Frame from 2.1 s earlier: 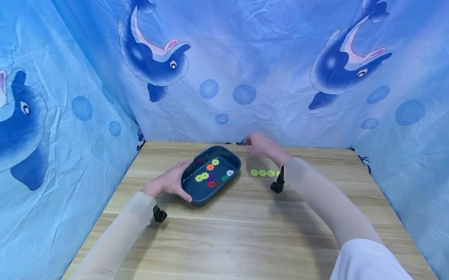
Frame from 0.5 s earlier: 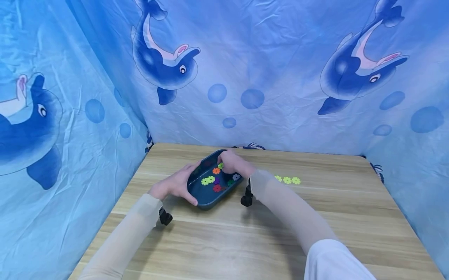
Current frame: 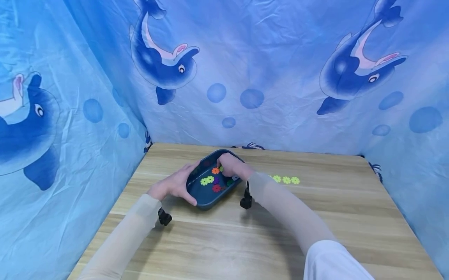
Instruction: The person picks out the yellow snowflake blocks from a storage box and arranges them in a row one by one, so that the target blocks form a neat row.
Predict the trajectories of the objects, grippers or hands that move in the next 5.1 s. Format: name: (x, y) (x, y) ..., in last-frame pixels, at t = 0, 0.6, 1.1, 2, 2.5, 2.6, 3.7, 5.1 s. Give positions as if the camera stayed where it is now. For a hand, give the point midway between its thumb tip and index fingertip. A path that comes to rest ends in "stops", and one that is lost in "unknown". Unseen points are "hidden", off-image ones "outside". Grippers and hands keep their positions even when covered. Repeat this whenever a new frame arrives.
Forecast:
yellow snowflake block: (221, 169) (222, 170) (231, 157) (271, 150) (282, 155) (283, 156) (305, 171) hidden
right hand: (216, 170) (216, 172) (225, 159) (264, 152) (275, 157) (277, 157) (300, 173) (260, 164)

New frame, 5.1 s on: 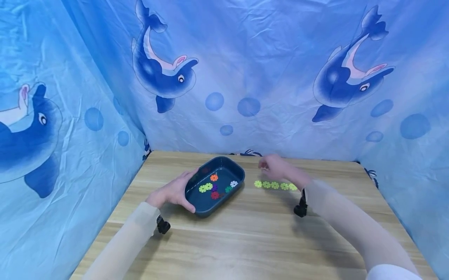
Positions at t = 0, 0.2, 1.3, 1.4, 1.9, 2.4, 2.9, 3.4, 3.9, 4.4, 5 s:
yellow snowflake block: (208, 187) (208, 187) (208, 187) (208, 187) (208, 187) (214, 179) (232, 163) (263, 159) (286, 161) (300, 168) (311, 176)
right hand: (257, 170) (245, 166) (201, 184) (201, 185) (202, 189) (207, 181) (226, 166) (258, 161) (281, 164) (295, 170) (307, 179)

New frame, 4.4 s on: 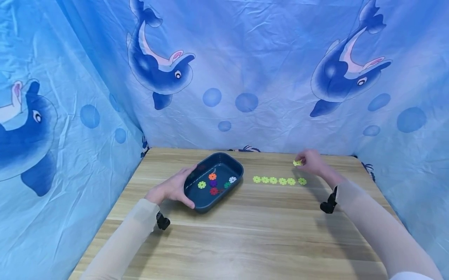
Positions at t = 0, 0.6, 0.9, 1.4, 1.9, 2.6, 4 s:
yellow snowflake block: (297, 163) (309, 170) (311, 177) (312, 181) stops
right hand: (293, 165) (305, 173) (309, 179) (309, 183) (309, 184) (302, 175) (263, 162)

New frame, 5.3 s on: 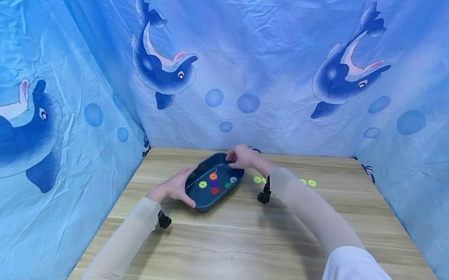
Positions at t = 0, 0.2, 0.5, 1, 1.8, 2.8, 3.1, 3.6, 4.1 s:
yellow snowflake block: (203, 184) (203, 184) (203, 184) (203, 184) (202, 184) (205, 177) (210, 172) (222, 164) (239, 161)
right hand: (224, 164) (219, 166) (212, 168) (202, 176) (195, 187) (198, 181) (203, 175) (216, 167) (232, 164)

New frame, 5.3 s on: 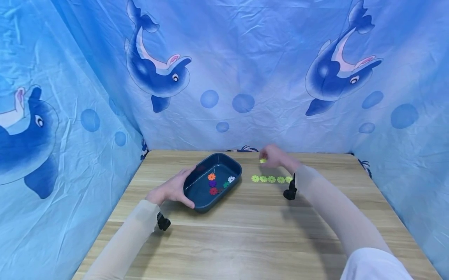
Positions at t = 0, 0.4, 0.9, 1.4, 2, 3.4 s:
yellow snowflake block: (263, 161) (269, 162) (276, 163) (285, 165) (296, 166) (319, 175)
right hand: (257, 163) (264, 164) (272, 166) (281, 167) (292, 170) (315, 178)

